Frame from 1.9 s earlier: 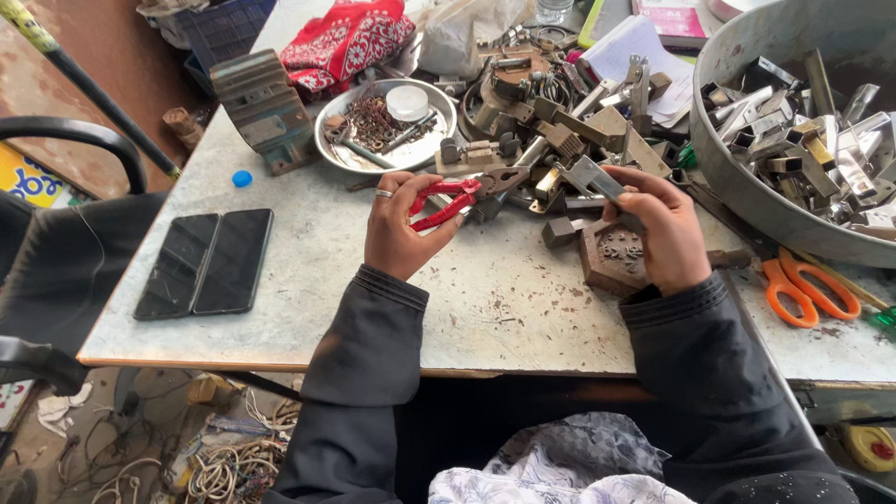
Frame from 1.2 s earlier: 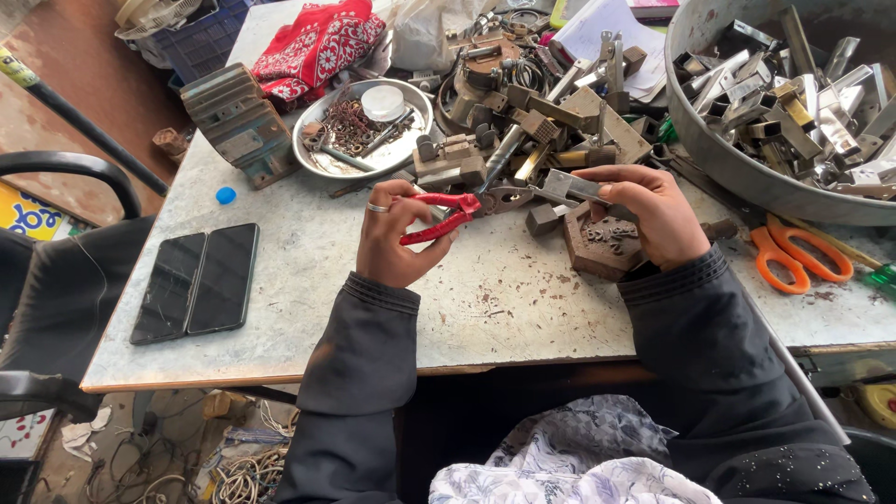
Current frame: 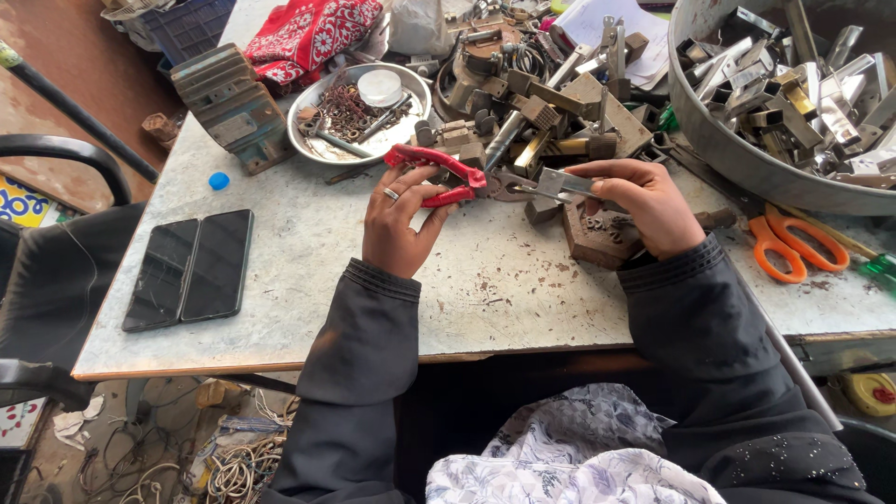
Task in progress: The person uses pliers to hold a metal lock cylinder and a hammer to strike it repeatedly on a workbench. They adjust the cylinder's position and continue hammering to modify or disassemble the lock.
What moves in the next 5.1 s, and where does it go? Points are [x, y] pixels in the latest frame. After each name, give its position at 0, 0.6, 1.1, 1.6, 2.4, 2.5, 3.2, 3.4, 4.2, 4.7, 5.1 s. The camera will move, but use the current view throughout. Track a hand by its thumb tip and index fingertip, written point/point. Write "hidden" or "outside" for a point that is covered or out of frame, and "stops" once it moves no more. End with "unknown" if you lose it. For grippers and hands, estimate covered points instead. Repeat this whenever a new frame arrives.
red-handled pliers: [469, 182] [478, 228] [483, 227] [481, 225] [480, 258] [469, 273] [473, 297] stops
silver lock piece with dark square cap: [574, 186] [566, 215] [573, 212] [576, 210] [577, 245] [566, 252] [563, 261] stops
claw hammer: [763, 311] [763, 311] [763, 311] [763, 311] [763, 311] [763, 311] [739, 343] outside outside [708, 325] outside
left hand: [450, 207]/[439, 192] [475, 253]/[447, 240] [486, 249]/[446, 217] [480, 238]/[457, 209] [474, 270]/[453, 244] [459, 288]/[443, 262] [465, 313]/[449, 288] stops
right hand: [598, 186]/[574, 172] [586, 210]/[563, 202] [588, 200]/[571, 201] [621, 162]/[606, 171] [674, 307]/[705, 252] [728, 333]/[761, 283] [744, 419]/[793, 345] [787, 456]/outside outside/[882, 431] [737, 410]/[733, 328] [709, 411]/[705, 394]

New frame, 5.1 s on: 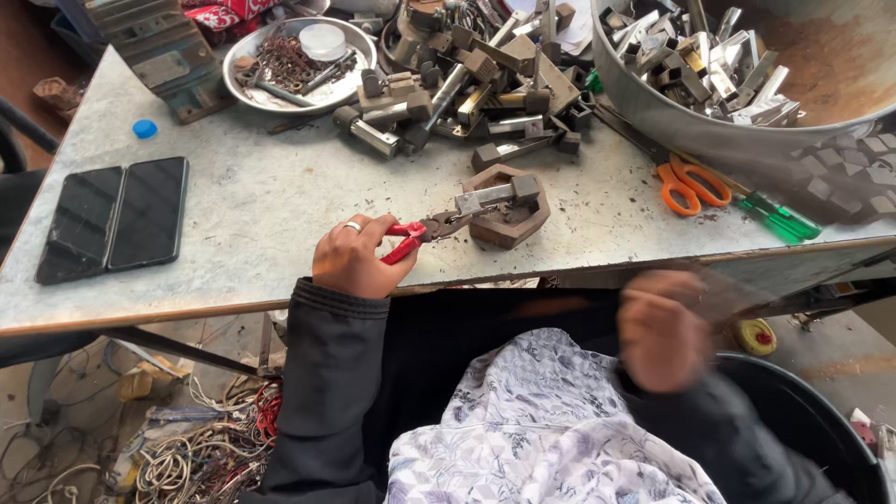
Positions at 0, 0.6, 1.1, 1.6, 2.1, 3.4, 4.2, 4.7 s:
claw hammer: [756, 252] [853, 351] [552, 254] [560, 263] [527, 310] [467, 379] [496, 290] [466, 327]
right hand: [618, 308]/[613, 292] [676, 322]/[700, 264] [567, 331]/[569, 275] [557, 336]/[561, 278] [551, 352]/[532, 316] [541, 379]/[489, 366] [568, 347]/[524, 316] [559, 361]/[514, 347]

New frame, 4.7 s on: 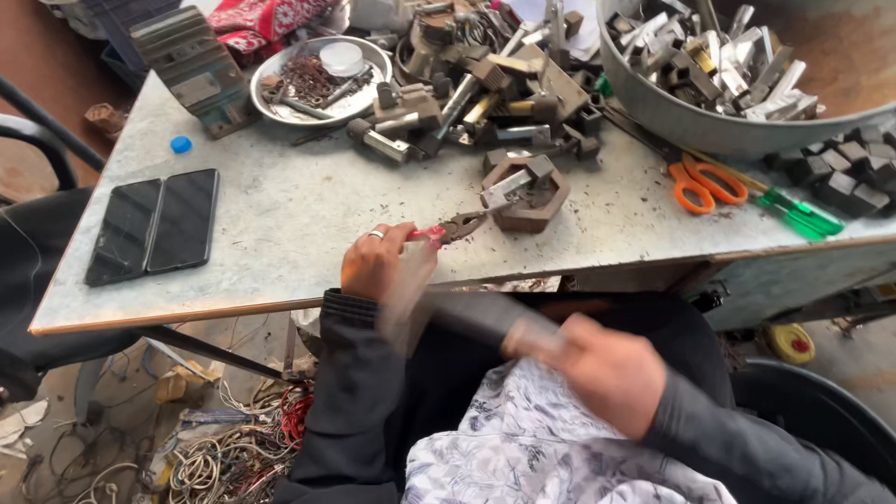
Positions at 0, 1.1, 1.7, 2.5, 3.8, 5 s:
red-handled pliers: [437, 232] [441, 243] [440, 232] [431, 227] [430, 225] [419, 225]
silver lock piece with dark square cap: [515, 182] [528, 189] [496, 159] [496, 159] [508, 181] [502, 188]
claw hammer: [469, 316] [502, 332] [625, 200] [692, 181] stops
left hand: [431, 249]/[411, 227] [433, 251]/[417, 237] [435, 247]/[412, 227] [430, 239]/[412, 246] [428, 236]/[410, 225] [416, 240]/[401, 228]
right hand: [571, 359]/[525, 344] [595, 327]/[557, 300] [651, 280]/[654, 223] [630, 212]/[634, 175] [524, 203]/[529, 169] [523, 205]/[528, 175]

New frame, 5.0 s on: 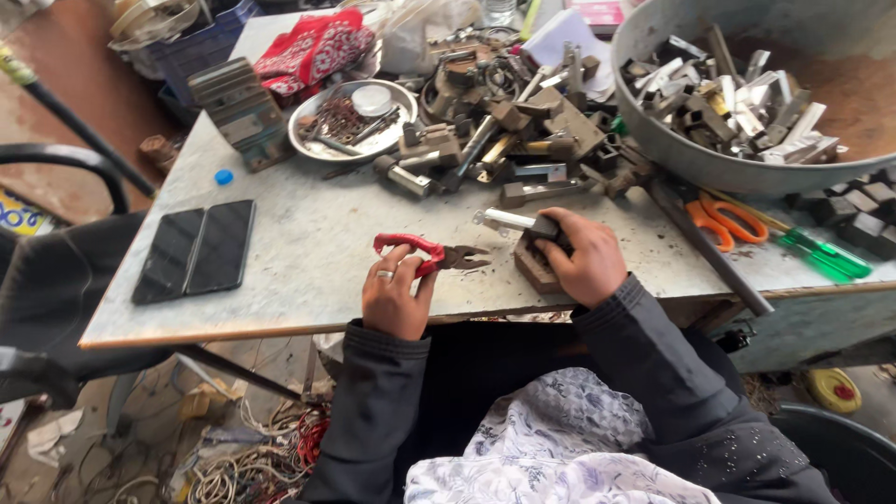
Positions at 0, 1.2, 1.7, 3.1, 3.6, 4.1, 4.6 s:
red-handled pliers: [437, 256] [441, 251] [449, 249] [491, 226] [494, 232] [497, 233] [498, 238]
silver lock piece with dark square cap: [518, 224] [537, 245] [546, 241] [584, 222] [590, 219] [592, 220] [596, 227]
left hand: [433, 271]/[419, 259] [434, 267]/[425, 248] [441, 259]/[433, 246] [478, 246]/[481, 226] [490, 258]/[479, 238] stops
right hand: [539, 241]/[544, 212] [570, 246]/[567, 219] [579, 236]/[576, 216] [610, 218]/[617, 201] [608, 223]/[623, 196] [613, 222]/[629, 196] [615, 227]/[627, 205]

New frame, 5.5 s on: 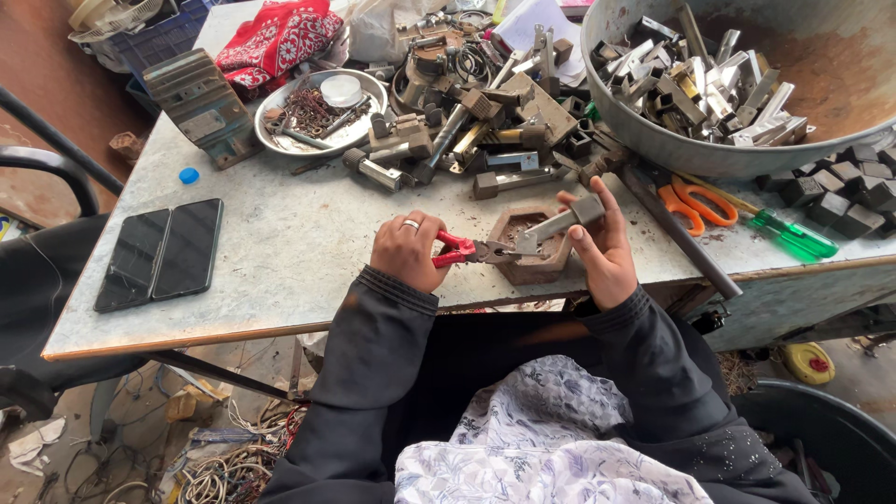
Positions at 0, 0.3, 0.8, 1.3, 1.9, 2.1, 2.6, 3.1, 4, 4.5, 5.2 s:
silver lock piece with dark square cap: [559, 224] [549, 209] [553, 221] [547, 217] [538, 225] [540, 224] [532, 225] [539, 225] [543, 221] [534, 226] [547, 223]
claw hammer: [676, 231] [676, 231] [664, 250] [664, 253] [615, 256] [637, 237] [599, 260] [838, 344] [635, 229] [598, 257] [559, 287]
left hand: [455, 256]/[438, 231] [451, 254]/[435, 236] [453, 260]/[438, 245] stops
right hand: [577, 228]/[596, 181] [602, 267]/[651, 215] [686, 315]/[692, 273] [679, 303]/[682, 276] [648, 328]/[644, 288] [679, 329]/[654, 291] [643, 330]/[651, 280] [696, 317]/[705, 279] [654, 297]/[633, 254] [642, 327]/[614, 279] [619, 355]/[599, 314]

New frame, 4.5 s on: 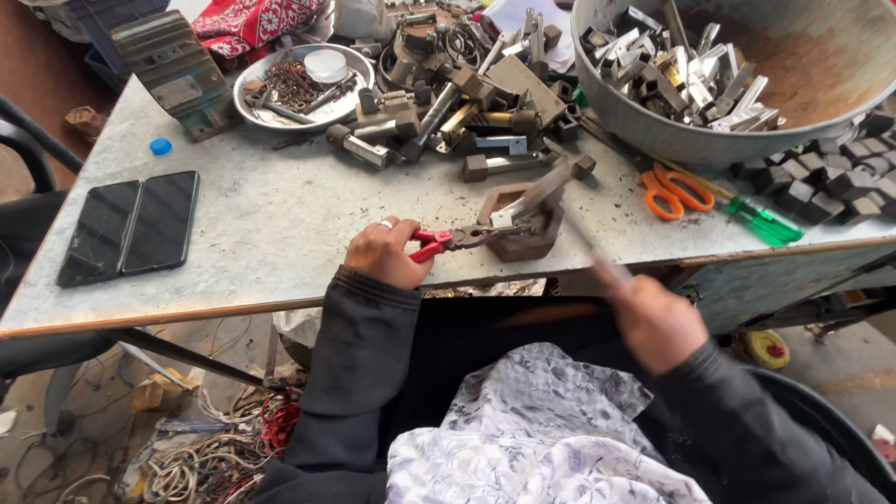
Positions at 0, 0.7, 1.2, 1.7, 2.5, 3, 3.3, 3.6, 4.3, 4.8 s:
red-handled pliers: [445, 241] [444, 245] [454, 246] [454, 245] [459, 255] [459, 255] [452, 247] [454, 248] [428, 213] [460, 182]
silver lock piece with dark square cap: [518, 209] [530, 205] [538, 210] [543, 204] [546, 212] [542, 213] [532, 210] [536, 205] [515, 197] [541, 175]
claw hammer: [581, 238] [544, 265] [558, 245] [563, 238] [556, 325] [593, 280] [688, 235] [600, 235] [580, 235] [568, 241]
left hand: [433, 252]/[417, 236] [432, 247]/[419, 229] [441, 248]/[426, 233] [442, 253]/[424, 235] [447, 260]/[429, 242] [445, 255]/[428, 241] [443, 251]/[425, 240] [446, 254]/[429, 238] [419, 222]/[395, 214] [450, 195]/[437, 180]
right hand: [620, 308]/[595, 260] [600, 332]/[583, 292] [612, 325]/[586, 279] [612, 315]/[597, 274] [604, 339]/[591, 327] [647, 317]/[630, 290] [702, 311]/[711, 281] [630, 301]/[632, 257] [603, 288]/[599, 244] [597, 297]/[587, 258]

